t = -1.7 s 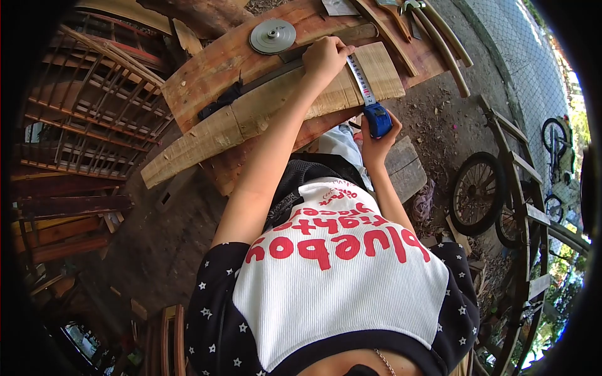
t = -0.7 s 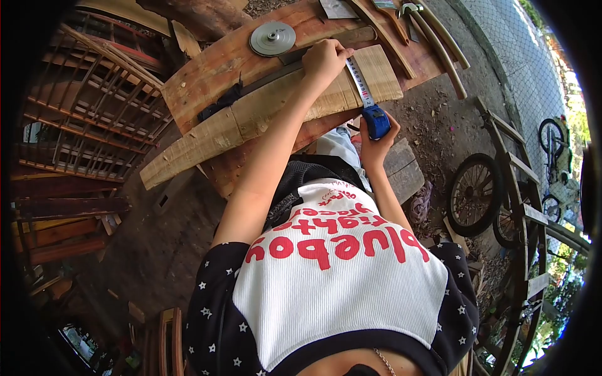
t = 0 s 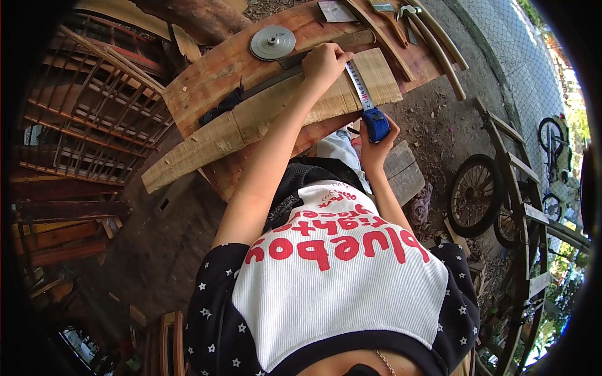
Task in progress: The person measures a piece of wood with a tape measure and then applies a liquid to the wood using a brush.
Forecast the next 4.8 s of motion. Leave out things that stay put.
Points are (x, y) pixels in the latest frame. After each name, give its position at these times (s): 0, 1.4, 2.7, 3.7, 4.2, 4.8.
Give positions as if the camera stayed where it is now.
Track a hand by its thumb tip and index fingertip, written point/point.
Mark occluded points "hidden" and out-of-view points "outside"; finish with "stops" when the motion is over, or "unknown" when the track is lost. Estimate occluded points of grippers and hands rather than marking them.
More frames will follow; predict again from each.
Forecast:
blue tape measure: (375, 125) (381, 119) hidden (421, 60) stops
orange-handled paintbrush: (390, 18) (390, 18) (385, 10) (346, 73) (176, 156) (147, 175)
left hand: (354, 55)/(341, 57) (336, 37)/(338, 54) (335, 39)/(337, 55) (369, 90)/(360, 69) (191, 151)/(190, 145) (155, 171)/(152, 164)
right hand: (360, 122)/(384, 117) (368, 114)/(387, 111) (400, 40)/(409, 39) (373, 75)/(369, 59) (330, 76)/(328, 75) (326, 78)/(324, 78)

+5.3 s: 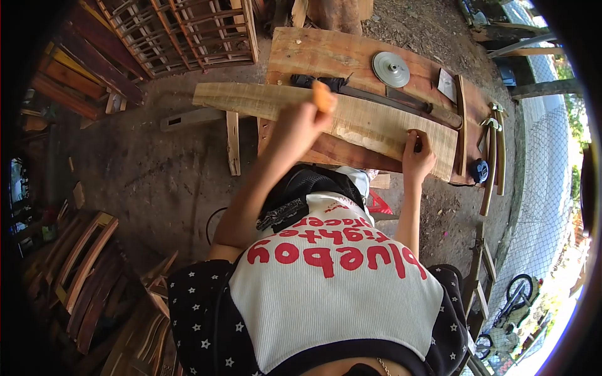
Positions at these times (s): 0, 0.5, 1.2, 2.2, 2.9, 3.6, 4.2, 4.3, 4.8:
orange-handled paintbrush: (323, 98) (350, 96) (260, 89) (210, 82) (369, 118) (421, 144) (479, 171) (466, 169) (469, 157)
left hand: (319, 109)/(318, 103) (336, 102)/(332, 97) (271, 96)/(274, 90) (221, 82)/(221, 76) (354, 126)/(349, 105) (313, 133)/(300, 83) stops
right hand: (413, 132)/(411, 132) (413, 133)/(412, 133) (414, 133)/(412, 134) (413, 133)/(412, 134) (358, 126)/(364, 113) (418, 142)/(418, 139) (465, 162)/(467, 166) (461, 156)/(458, 160) (453, 143)/(453, 148)

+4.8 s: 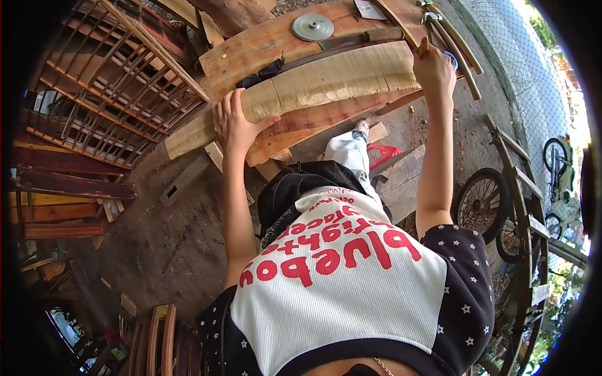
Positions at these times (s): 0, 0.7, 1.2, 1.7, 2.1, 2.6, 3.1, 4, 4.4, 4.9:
orange-handled paintbrush: (423, 51) (361, 41) (378, 41) (378, 47) (412, 41) (420, 52) (413, 65) (432, 73) (340, 72) (312, 78)
right hand: (403, 49)/(407, 55) (359, 43)/(361, 43) (369, 43)/(376, 45) (371, 48)/(377, 45) (396, 39)/(400, 44) (405, 50)/(406, 52) (401, 66)/(401, 63) (418, 70)/(419, 71) (344, 78)/(345, 77) (319, 85)/(316, 83)

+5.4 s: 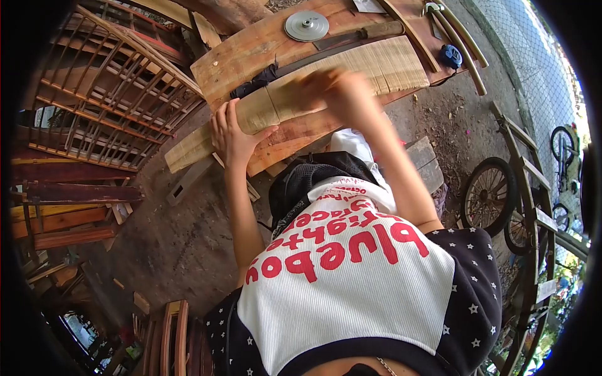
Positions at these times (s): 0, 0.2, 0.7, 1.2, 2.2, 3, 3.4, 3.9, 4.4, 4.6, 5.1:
orange-handled paintbrush: (322, 83) (413, 59) (413, 67) (426, 52) (414, 43) (334, 95) (397, 69) (243, 115) (281, 95) (216, 123) (310, 102)
left hand: (276, 126)/(237, 98) (276, 126)/(237, 97) (278, 126)/(237, 98) (277, 126)/(237, 97) (278, 126)/(236, 98) (277, 126)/(235, 98) (280, 127)/(240, 95) (252, 117)/(243, 111) (276, 104)/(271, 99) (226, 124)/(218, 116) (304, 113)/(294, 92)
right hand: (330, 92)/(325, 88) (396, 61)/(398, 64) (400, 68)/(396, 66) (415, 49)/(418, 50) (405, 41)/(405, 41) (352, 98)/(349, 88) (386, 71)/(387, 71) (318, 97)/(318, 79) (343, 74)/(342, 71) stops

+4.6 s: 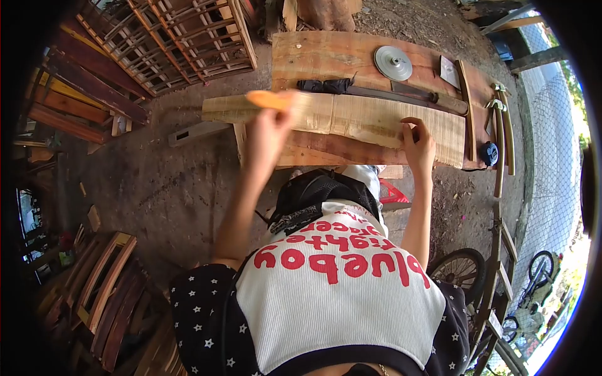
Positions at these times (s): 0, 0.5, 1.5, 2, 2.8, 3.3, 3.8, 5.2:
orange-handled paintbrush: (279, 102) (370, 135) (285, 93) (448, 159) (339, 104) (392, 91) (454, 116) (451, 144)
left hand: (288, 110)/(283, 97) (359, 140)/(362, 118) (310, 104)/(305, 94) (379, 148)/(387, 124) (325, 137)/(314, 94) (326, 137)/(315, 94) (330, 138)/(315, 92) (332, 137)/(318, 93)
right hand: (405, 125)/(404, 123) (407, 126)/(405, 123) (410, 125)/(408, 123) (439, 150)/(434, 143) (341, 113)/(345, 107) (387, 97)/(392, 100) (454, 115)/(451, 109) (442, 144)/(440, 142)

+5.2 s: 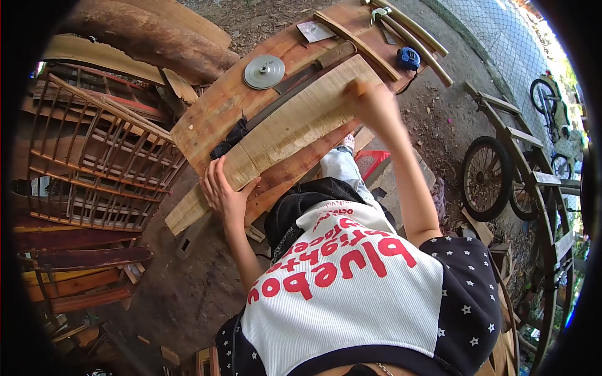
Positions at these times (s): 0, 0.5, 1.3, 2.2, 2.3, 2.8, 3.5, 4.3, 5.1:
orange-handled paintbrush: (357, 91) (333, 123) (299, 136) (301, 103) (240, 148) (228, 161) (368, 65) (389, 54) (379, 57)
right hand: (348, 99)/(347, 98) (329, 124)/(326, 119) (303, 137)/(298, 135) (291, 118)/(294, 110) (246, 156)/(247, 146) (228, 170)/(230, 162) (356, 70)/(355, 67) (378, 59)/(373, 56) (366, 59)/(362, 56)

